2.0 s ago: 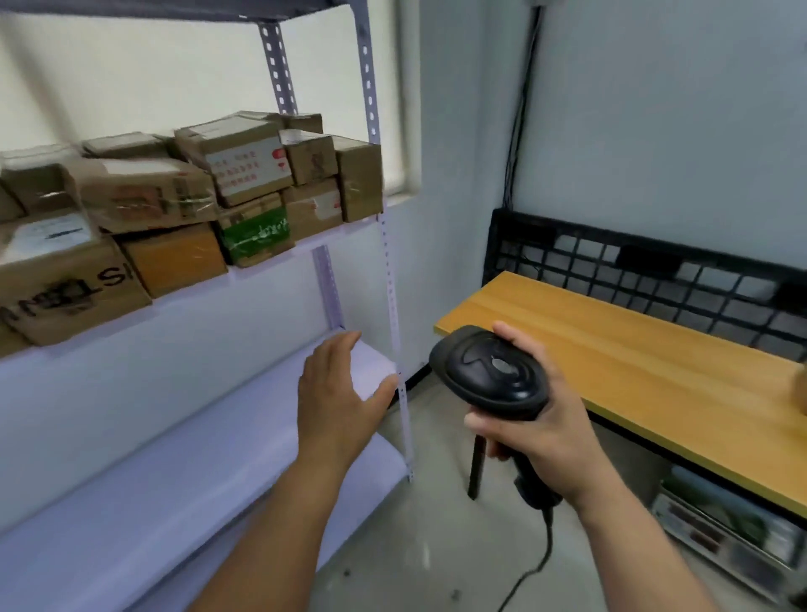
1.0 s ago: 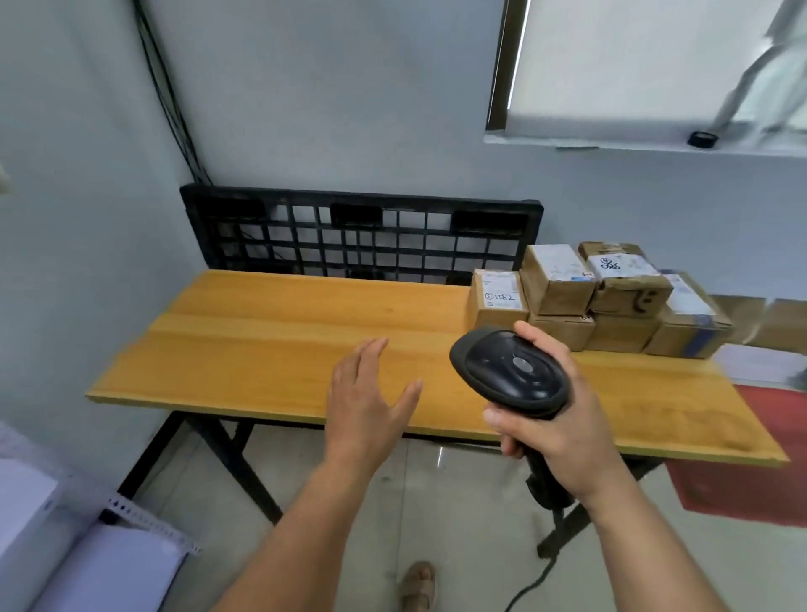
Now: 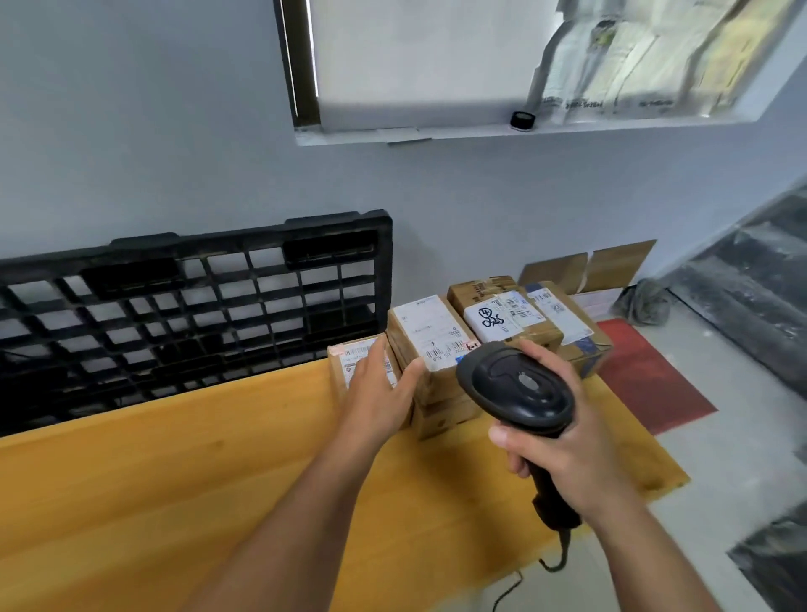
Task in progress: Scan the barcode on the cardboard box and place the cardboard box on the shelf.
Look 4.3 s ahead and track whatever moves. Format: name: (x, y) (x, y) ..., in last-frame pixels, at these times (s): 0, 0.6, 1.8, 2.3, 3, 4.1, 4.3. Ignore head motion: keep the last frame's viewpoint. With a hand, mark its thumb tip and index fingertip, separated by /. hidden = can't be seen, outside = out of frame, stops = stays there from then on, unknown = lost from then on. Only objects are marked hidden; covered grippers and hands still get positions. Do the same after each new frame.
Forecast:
black handheld barcode scanner: (523, 401) (581, 379) (663, 394) (716, 417) outside hidden hidden
small cardboard box with blue-cornered label: (431, 343) (441, 351) (329, 258) (361, 266) (321, 355) hidden hidden
left hand: (419, 356)/(382, 326) (467, 390)/(393, 344) (373, 327)/(265, 236) (429, 339)/(294, 244) (391, 427)/(251, 358) unknown
right hand: (488, 438)/(514, 346) (557, 420)/(567, 325) (644, 455)/(619, 310) (706, 487)/(664, 335) outside/(716, 411) unknown

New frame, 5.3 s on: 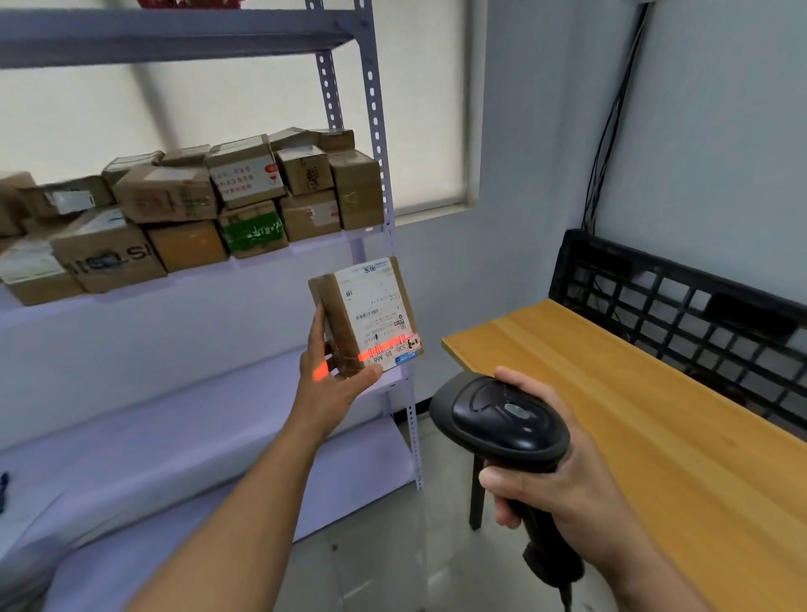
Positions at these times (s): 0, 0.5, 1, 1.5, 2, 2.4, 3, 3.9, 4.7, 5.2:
black handheld barcode scanner: (509, 435) (558, 446) (559, 448) (413, 419) (226, 336) (156, 297) (159, 290) (229, 309) (581, 416) outside
small cardboard box with blue-cornered label: (366, 317) (367, 324) (335, 327) (243, 324) (66, 256) outside (44, 194) (32, 194) hidden hidden
left hand: (376, 368)/(327, 303) (373, 373)/(320, 309) (346, 374)/(288, 314) (263, 372)/(197, 313) (103, 308)/(25, 259) (13, 226)/outside (46, 186)/(13, 173) (136, 269)/(112, 240) (506, 408)/(490, 360) (744, 474)/(718, 414)
right hand: (480, 485)/(491, 377) (522, 504)/(532, 388) (535, 512)/(532, 399) (391, 472)/(393, 372) (204, 382)/(213, 294) (144, 338)/(137, 259) (148, 329)/(145, 255) (216, 344)/(218, 270) (533, 444)/(585, 363) outside

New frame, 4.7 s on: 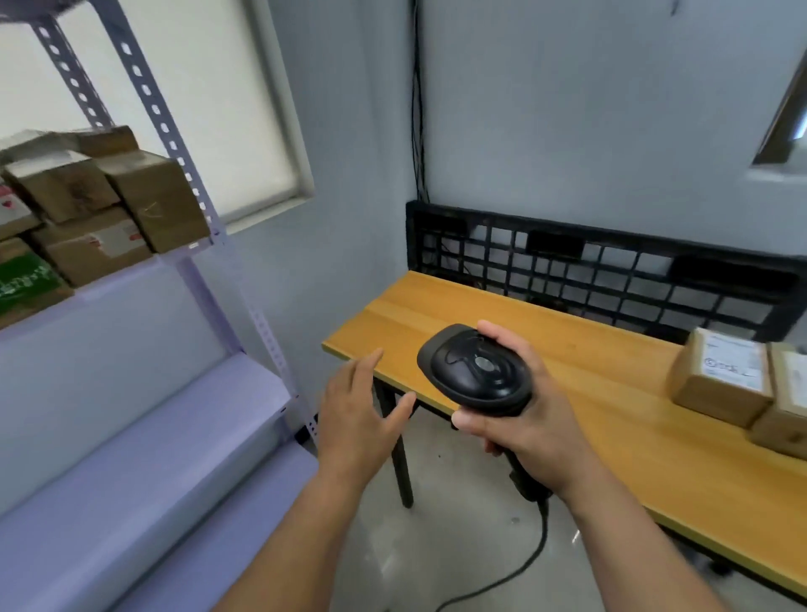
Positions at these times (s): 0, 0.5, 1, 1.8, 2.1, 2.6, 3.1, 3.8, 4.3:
black handheld barcode scanner: (483, 380) (741, 375) outside (791, 358) (786, 362) outside outside outside (557, 465)
small cardboard box marked 5082: (724, 376) (724, 376) (724, 376) (722, 363) (727, 342) (703, 330) (686, 345) (600, 370) (450, 381)
left hand: (410, 395)/(380, 352) (601, 372)/(571, 330) (693, 346)/(668, 318) (708, 347)/(694, 343) (728, 344)/(702, 322) (708, 355)/(660, 300) (684, 381)/(636, 308) (593, 410)/(541, 329) (447, 412)/(415, 345)
right hand: (449, 425)/(471, 328) (701, 405)/(731, 323) (788, 363)/outside (753, 368)/(794, 335) (749, 369)/(789, 338) (771, 348)/outside outside (769, 500)/outside (506, 499)/(564, 401)

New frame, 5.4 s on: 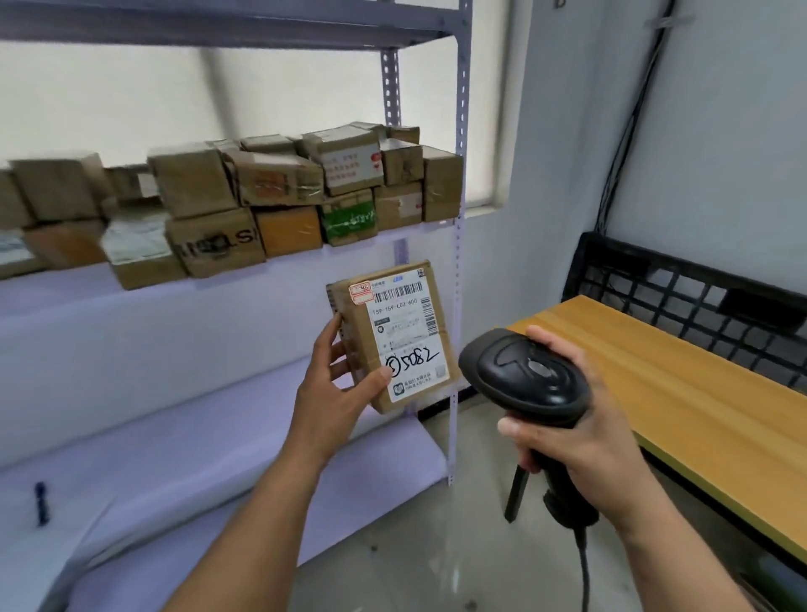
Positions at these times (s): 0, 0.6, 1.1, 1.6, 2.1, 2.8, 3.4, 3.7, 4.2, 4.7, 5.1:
black handheld barcode scanner: (535, 389) (253, 328) (171, 310) (180, 311) (274, 327) (647, 419) outside outside outside outside outside
small cardboard box marked 5082: (393, 336) (17, 259) (31, 243) (44, 255) (7, 248) hidden hidden hidden hidden hidden hidden
left hand: (387, 369)/(345, 311) (23, 295)/outside outside (65, 271)/outside (150, 301)/(125, 270) (524, 378)/(504, 335) outside outside outside outside outside
right hand: (504, 438)/(522, 334) (235, 373)/(237, 285) (161, 350)/(155, 271) (171, 349)/(166, 275) (257, 364)/(263, 288) (593, 451)/(648, 356) outside outside outside outside outside

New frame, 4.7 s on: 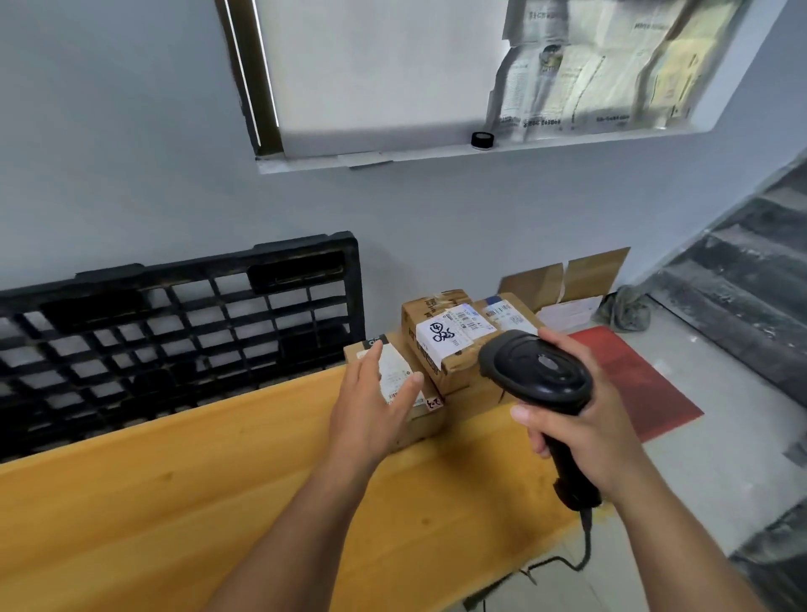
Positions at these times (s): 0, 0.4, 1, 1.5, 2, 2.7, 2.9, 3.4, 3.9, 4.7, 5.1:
black handheld barcode scanner: (545, 382) (534, 335) (511, 348) (468, 342) (460, 361) (412, 397) (371, 425) (225, 515) outside hidden hidden
taped cardboard box with smiley print: (449, 337) (452, 340) (428, 307) (312, 318) (272, 332) (204, 366) (158, 391) (51, 446) outside hidden hidden
left hand: (417, 369)/(378, 334) (452, 341)/(425, 332) (432, 337)/(402, 316) (287, 332)/(260, 304) (231, 341)/(201, 309) (154, 384)/(118, 354) (100, 415)/(62, 382) outside outside unknown
right hand: (514, 415)/(534, 335) (515, 359)/(522, 300) (500, 378)/(486, 315) (455, 389)/(440, 293) (449, 418)/(426, 312) (407, 469)/(371, 343) (363, 505)/(332, 369) outside/(176, 445) outside unknown

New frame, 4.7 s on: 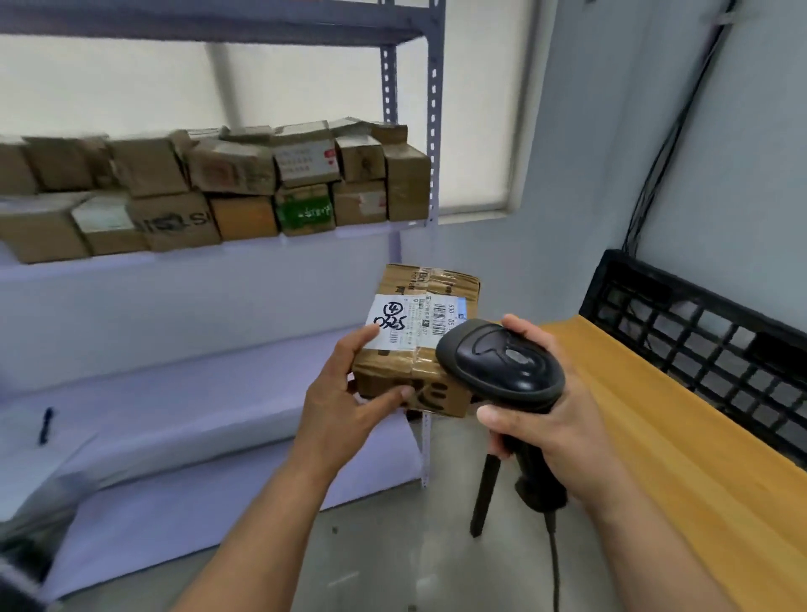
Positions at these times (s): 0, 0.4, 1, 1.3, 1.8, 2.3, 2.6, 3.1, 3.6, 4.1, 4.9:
black handheld barcode scanner: (509, 379) (267, 341) (157, 280) (157, 263) (125, 245) (126, 278) (142, 298) (295, 386) (576, 559) outside outside
taped cardboard box with smiley print: (416, 337) (169, 291) outside outside (63, 169) (57, 174) (57, 174) hidden hidden hidden hidden
left hand: (410, 392)/(383, 330) (172, 348)/(118, 294) outside (2, 210)/outside (60, 184)/(26, 152) (71, 203)/(14, 156) (128, 267)/(123, 235) (283, 368)/(283, 329) (515, 497)/(506, 427) outside outside
right hand: (470, 423)/(499, 324) (235, 387)/(261, 295) (141, 318)/(143, 244) (141, 297)/(140, 228) (112, 278)/(117, 213) (108, 307)/(128, 245) (119, 323)/(154, 264) (268, 411)/(305, 343) (514, 570)/(596, 493) outside outside

